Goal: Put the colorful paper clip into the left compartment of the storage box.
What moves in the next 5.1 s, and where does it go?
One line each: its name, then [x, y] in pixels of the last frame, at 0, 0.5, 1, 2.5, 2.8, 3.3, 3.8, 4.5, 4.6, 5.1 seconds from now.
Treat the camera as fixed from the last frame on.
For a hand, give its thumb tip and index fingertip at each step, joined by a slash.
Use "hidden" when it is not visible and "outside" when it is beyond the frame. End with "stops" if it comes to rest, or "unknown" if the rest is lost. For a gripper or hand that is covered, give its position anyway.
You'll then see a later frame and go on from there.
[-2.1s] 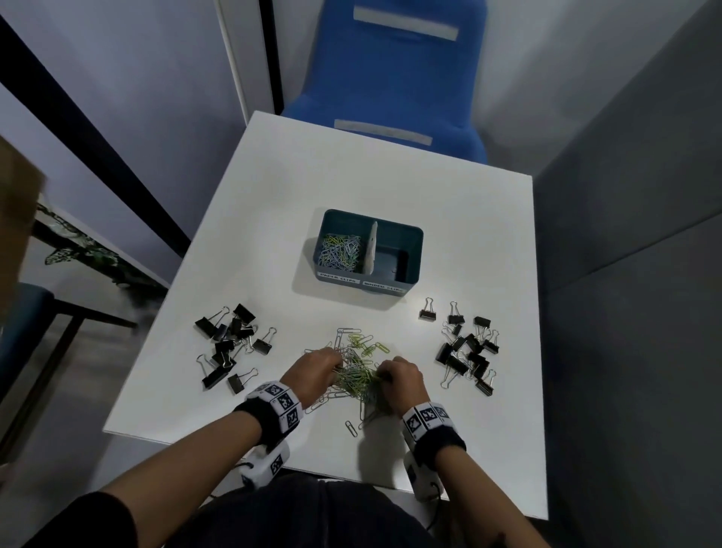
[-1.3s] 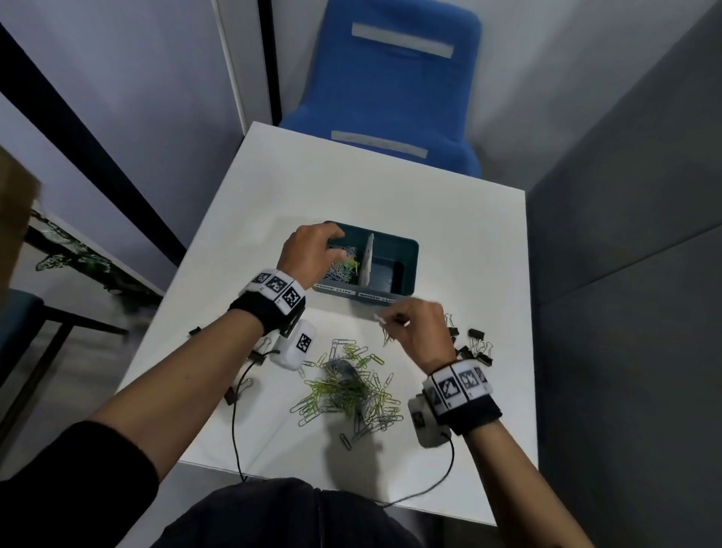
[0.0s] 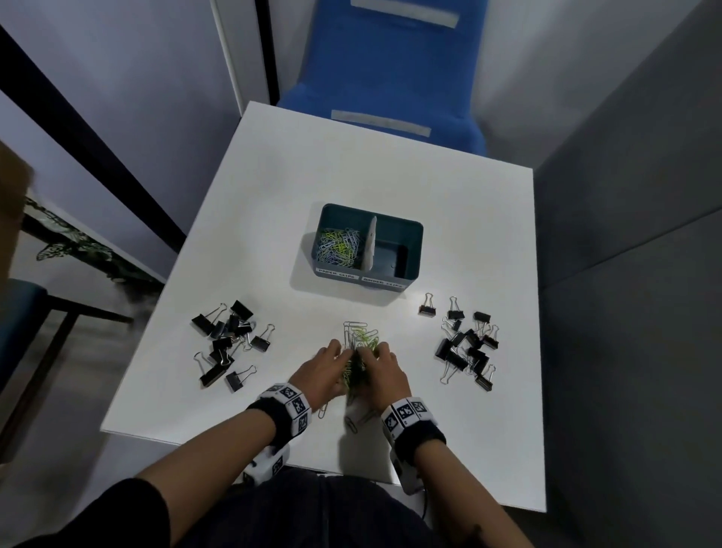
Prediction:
small bunch of paper clips: hidden hidden hidden hidden hidden hidden hidden [362, 325] [360, 291] [342, 245]
left hand: [343, 389]/[351, 352] [339, 363]/[339, 363] [352, 247]/[353, 243] [376, 351]/[370, 313] [343, 380]/[345, 342] [318, 412]/[316, 347] [345, 374]/[353, 352] [361, 329]/[363, 325] [361, 298]/[364, 294] [331, 265]/[336, 257]
right hand: [359, 385]/[357, 354] [382, 371]/[373, 362] [387, 352]/[385, 345] [390, 383]/[412, 347] [359, 360]/[382, 323] [397, 420]/[405, 363] [370, 378]/[367, 354] [395, 374]/[391, 366] [400, 371]/[396, 361] [380, 255]/[374, 251]

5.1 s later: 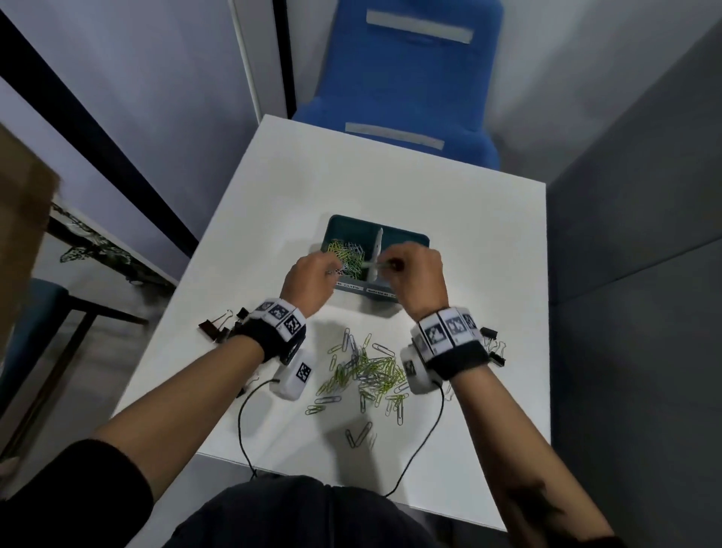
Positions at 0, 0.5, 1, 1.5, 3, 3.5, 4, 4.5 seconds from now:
pile of colorful paper clips: [365, 375] [365, 375] [363, 384] [359, 383] [360, 380] [360, 380] [356, 380] [358, 393]
left hand: [335, 276]/[340, 268] [329, 383]/[322, 342] [356, 401]/[363, 357] [340, 423]/[337, 361] [363, 253]/[362, 234] [323, 353]/[325, 334] [346, 408]/[347, 369] [319, 421]/[306, 377]
right hand: [382, 267]/[376, 263] [385, 328]/[384, 317] [363, 407]/[369, 365] [368, 428]/[387, 382] [393, 335]/[390, 329] [366, 253]/[369, 234] [370, 383]/[364, 346] [380, 439]/[399, 400]

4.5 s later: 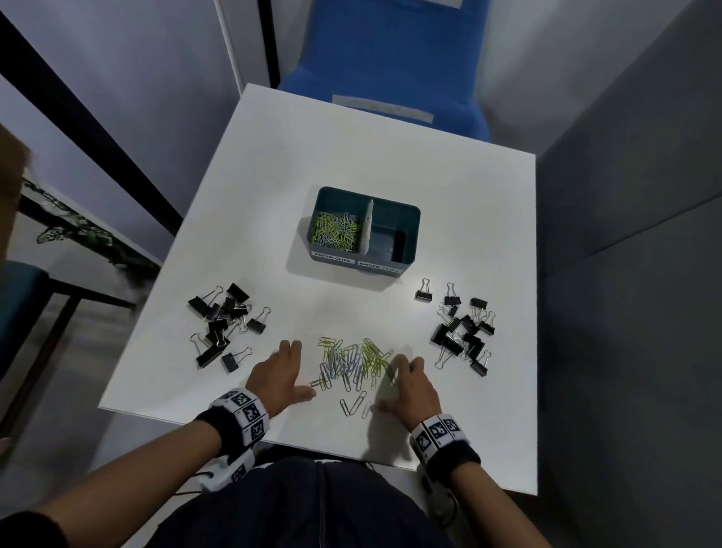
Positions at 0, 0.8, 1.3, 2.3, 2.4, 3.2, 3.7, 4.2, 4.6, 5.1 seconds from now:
pile of colorful paper clips: [352, 364] [346, 364] [348, 352] [349, 357] [349, 357] [332, 346] [343, 357] [340, 357] [348, 346] [339, 350]
left hand: [314, 392]/[300, 350] [341, 399]/[334, 332] [326, 358]/[330, 354] [328, 228]/[331, 220] [316, 252]/[324, 250] [321, 378]/[329, 353] [322, 377]/[329, 339] [330, 384]/[331, 325] [335, 362]/[337, 353] [333, 325]/[334, 325]
right hand: [375, 407]/[392, 370] [350, 396]/[364, 338] [368, 364]/[365, 359] [365, 259]/[363, 255] [359, 228]/[357, 224] [349, 380]/[342, 359] [371, 381]/[364, 361] [354, 389]/[359, 341] [353, 360]/[355, 356] [369, 358]/[364, 353]

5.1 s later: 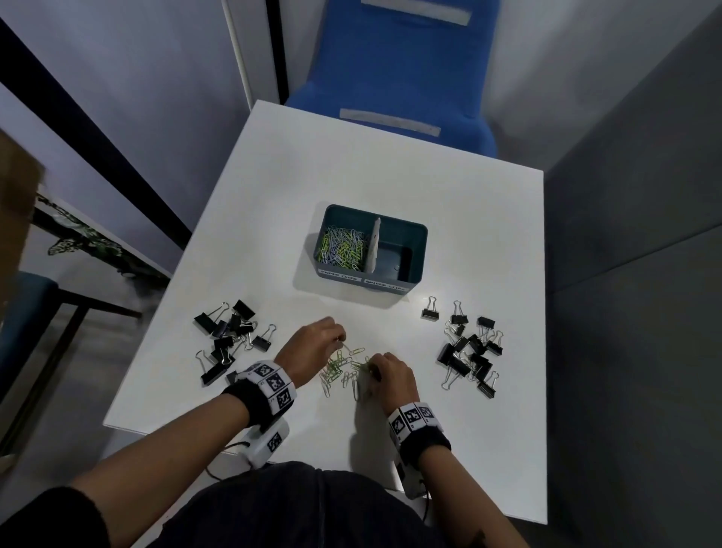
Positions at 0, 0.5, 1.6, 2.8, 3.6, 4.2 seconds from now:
left hand: [339, 345]/[340, 345] [342, 257]/[344, 247] [327, 397]/[339, 365] [336, 392]/[338, 356] [341, 375]/[343, 372] [356, 275]/[358, 270]
right hand: [375, 378]/[370, 373] [377, 367]/[376, 365] [369, 407]/[362, 370] [362, 394]/[371, 365] [372, 384]/[373, 383] [378, 369]/[378, 363]

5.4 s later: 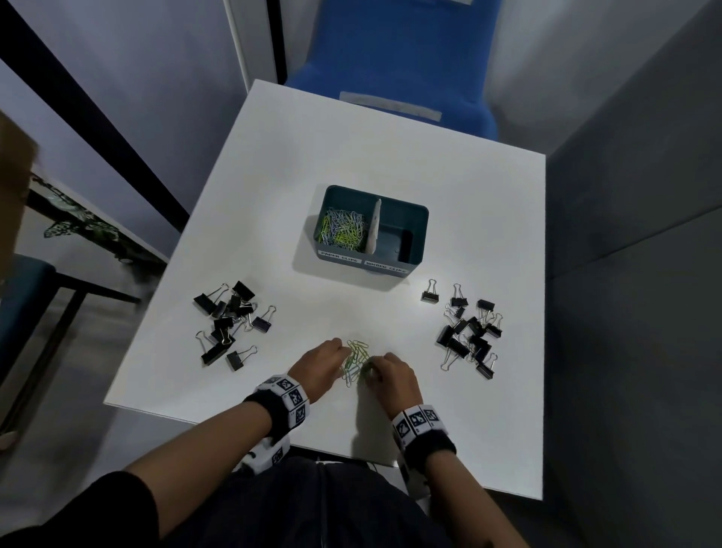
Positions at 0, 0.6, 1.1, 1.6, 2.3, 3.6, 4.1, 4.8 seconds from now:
left hand: [339, 372]/[346, 355] [350, 377]/[358, 354] [349, 353]/[350, 353] [356, 224]/[357, 215] [324, 377]/[334, 336] [326, 391]/[339, 382] [339, 327]/[347, 322] [326, 307]/[332, 307]
right hand: [371, 379]/[365, 371] [362, 376]/[358, 358] [381, 364]/[376, 364] [379, 344]/[376, 339] [378, 311]/[375, 303] [374, 385]/[370, 379] [378, 367]/[380, 370] [365, 233]/[363, 238]

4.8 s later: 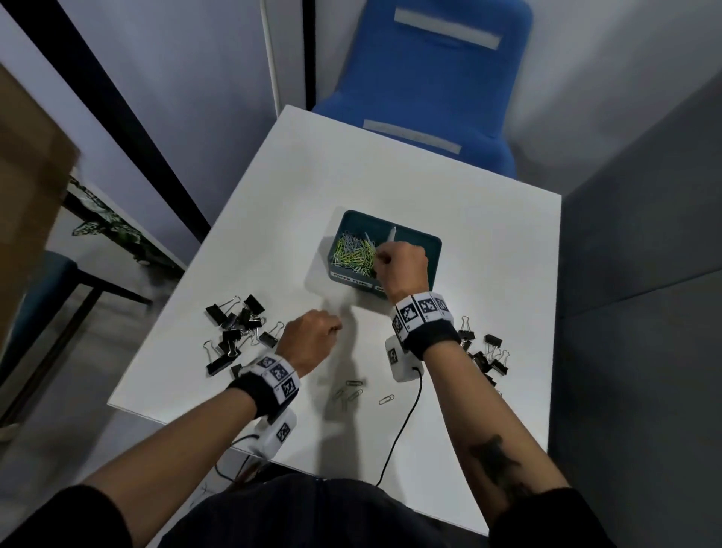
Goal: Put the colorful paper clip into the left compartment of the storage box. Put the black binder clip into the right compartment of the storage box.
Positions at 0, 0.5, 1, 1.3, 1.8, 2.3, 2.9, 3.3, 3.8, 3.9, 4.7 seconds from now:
pile of colorful paper clips: [352, 392] [352, 392] [357, 397] [361, 396] [368, 395] [367, 395] [374, 285] [361, 255] stops
bunch of black binder clips: [236, 330] [236, 330] [236, 330] [236, 330] [236, 330] [236, 330] [236, 330] [236, 330] [236, 330] [250, 328] [358, 357]
bunch of black binder clips: [484, 356] [484, 356] [484, 356] [484, 356] [484, 356] [484, 356] [484, 356] [484, 356] [484, 356] [475, 368] [398, 348]
left hand: [333, 329]/[340, 329] [333, 418]/[334, 401] [343, 404]/[354, 390] [324, 408]/[331, 400] [335, 411]/[347, 409] [346, 402]/[347, 404] [331, 347]/[333, 344] [369, 247]/[367, 245] [270, 311]/[239, 281] [268, 328]/[227, 291] [345, 363]/[346, 321]
right hand: [379, 260]/[376, 264] [401, 402]/[386, 386] [375, 415]/[371, 409] [365, 408]/[362, 404] [377, 395]/[378, 393] [376, 397]/[379, 402] [377, 287]/[372, 288] [404, 288]/[396, 284] [475, 350]/[504, 334] [467, 350]/[501, 330] [385, 352]/[397, 327]

